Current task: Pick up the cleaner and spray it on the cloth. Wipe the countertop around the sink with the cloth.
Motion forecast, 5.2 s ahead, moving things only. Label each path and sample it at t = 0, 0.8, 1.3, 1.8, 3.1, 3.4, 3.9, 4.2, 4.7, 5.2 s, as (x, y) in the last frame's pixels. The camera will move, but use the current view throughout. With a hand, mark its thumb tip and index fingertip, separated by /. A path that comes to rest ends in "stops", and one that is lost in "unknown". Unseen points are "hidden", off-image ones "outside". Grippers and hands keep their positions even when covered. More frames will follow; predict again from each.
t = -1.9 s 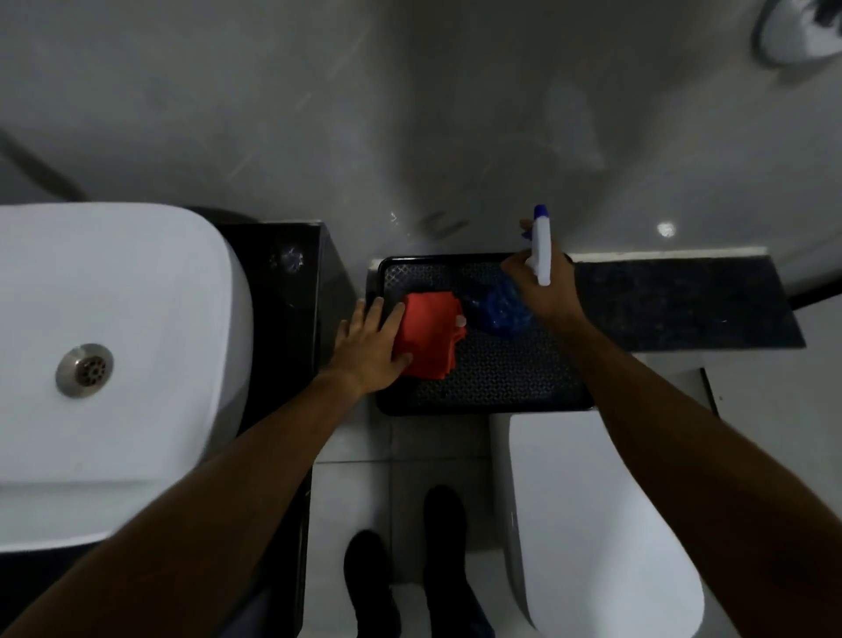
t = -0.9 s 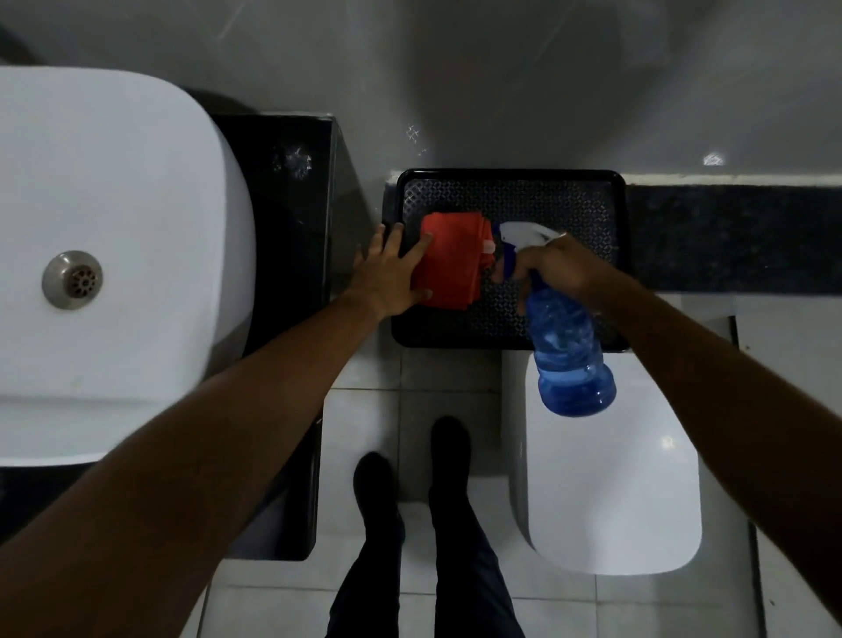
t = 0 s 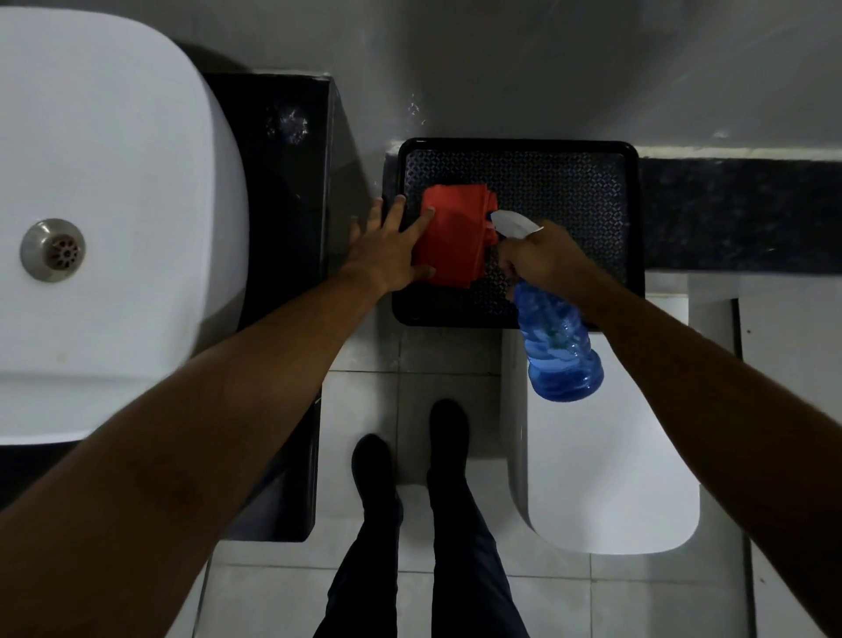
blue spray bottle: (549, 313) (544, 324) (552, 337) (537, 330) (588, 184) (598, 182) stops
red cloth: (457, 234) (457, 234) (457, 234) (457, 234) (457, 234) (461, 234) (453, 184) (309, 49) (291, 94) (270, 80)
left hand: (434, 270)/(429, 204) (434, 272)/(428, 205) (434, 274)/(428, 205) (435, 277)/(426, 211) (449, 236)/(423, 188) (441, 226)/(444, 206) (427, 171)/(435, 139) (226, 88)/(193, 18) (214, 143)/(164, 78) (212, 142)/(156, 82)
right hand: (503, 256)/(506, 267) (492, 267)/(498, 281) (497, 273)/(502, 286) (488, 269)/(495, 278) (605, 133)/(617, 97) (620, 204)/(651, 196) (470, 152)/(440, 151) (324, 80)/(316, 43) (275, 156)/(233, 102) (248, 157)/(202, 98)

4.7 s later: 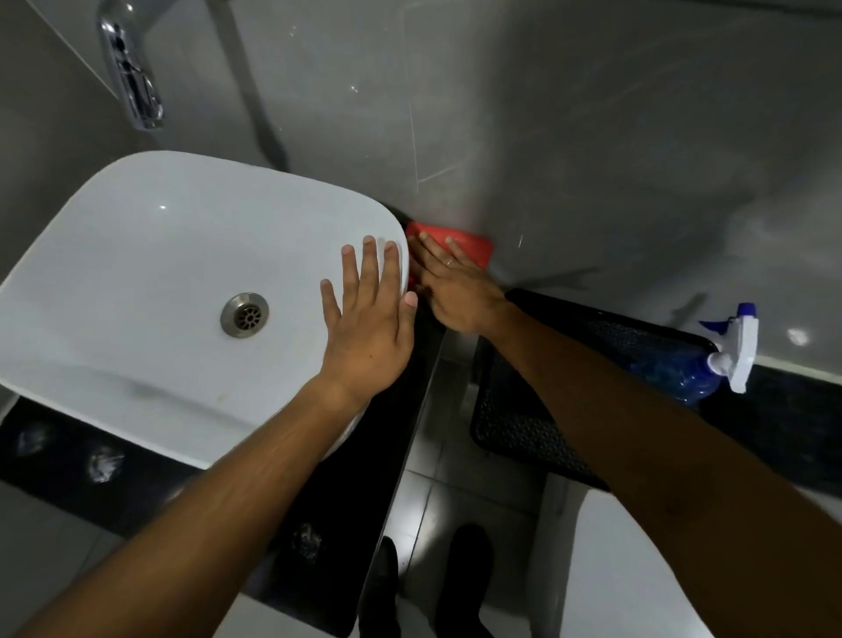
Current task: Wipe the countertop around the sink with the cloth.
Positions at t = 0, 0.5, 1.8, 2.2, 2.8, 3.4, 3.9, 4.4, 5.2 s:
red cloth: (450, 254) (437, 241) (341, 541) (432, 321) (445, 329) (317, 563) (305, 541) (284, 495) (56, 414)
left hand: (408, 292)/(389, 243) (405, 289)/(382, 243) (309, 417)/(311, 357) (306, 425)/(316, 360) (306, 420)/(313, 357) (264, 452)/(279, 383) (353, 582)/(322, 523) (297, 535)/(314, 486) (64, 434)/(82, 389)
right hand: (420, 288)/(405, 247) (399, 283)/(384, 239) (306, 577)/(348, 521) (409, 344)/(447, 312) (400, 354)/(409, 311) (250, 571)/(311, 526) (370, 432)/(387, 403) (204, 449)/(240, 398) (116, 418)/(157, 359)

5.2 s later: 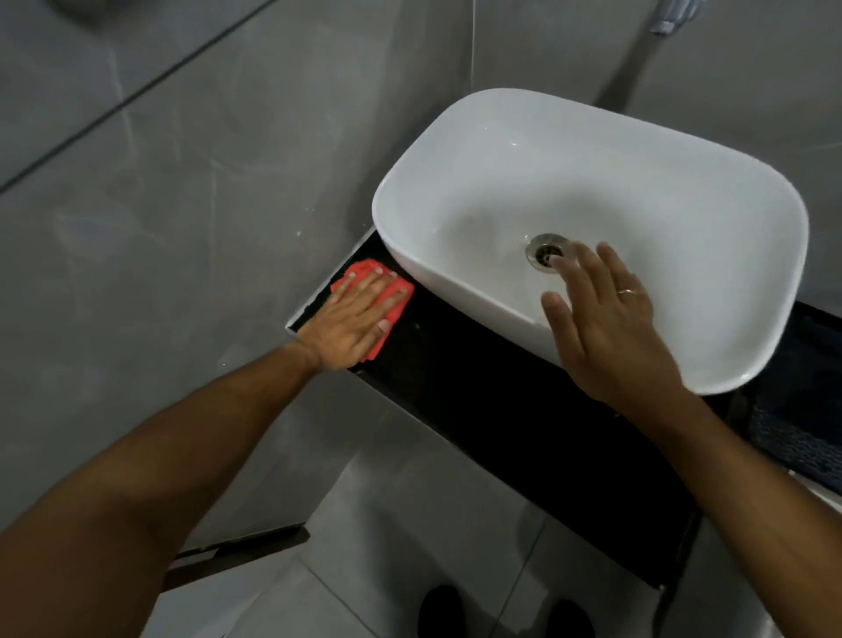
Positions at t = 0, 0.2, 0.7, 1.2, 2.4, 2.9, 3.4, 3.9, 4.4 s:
red cloth: (372, 303) (356, 293) (370, 299) (530, 394) (340, 312) (376, 270) (320, 334) (443, 414) (608, 524)
left hand: (383, 321)/(396, 287) (361, 307)/(375, 276) (387, 318)/(390, 279) (572, 432)/(565, 385) (345, 334)/(353, 299) (383, 287)/(386, 252) (341, 346)/(321, 314) (474, 437)/(439, 394) (657, 570)/(626, 503)
right hand: (555, 296)/(557, 259) (568, 300)/(564, 266) (658, 315)/(645, 277) (661, 308)/(657, 270) (648, 308)/(644, 264) (645, 307)/(634, 272) (632, 309)/(636, 270) (626, 310)/(629, 275) (736, 440)/(731, 400)

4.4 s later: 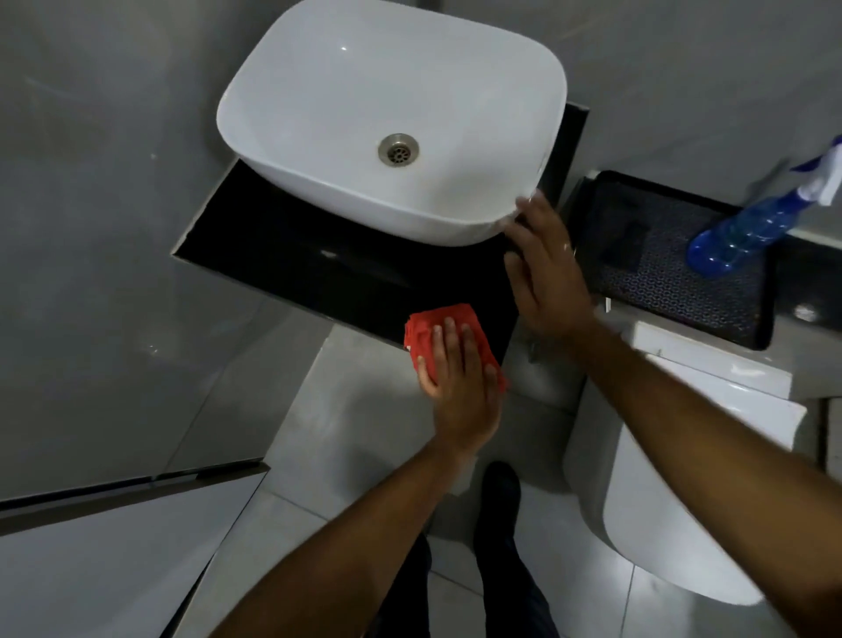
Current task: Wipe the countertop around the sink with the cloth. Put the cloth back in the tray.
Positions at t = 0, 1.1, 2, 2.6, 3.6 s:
red cloth: (451, 345) (499, 323) (591, 138) (679, 181) (628, 237)
left hand: (484, 365)/(463, 328) (512, 174)/(511, 142) (501, 181)/(508, 144) (703, 107)/(679, 170) (608, 233)/(608, 203)
right hand: (513, 254)/(508, 227) (499, 309)/(531, 288) (606, 120)/(608, 122) (744, 148)/(680, 135) (639, 262)/(652, 243)

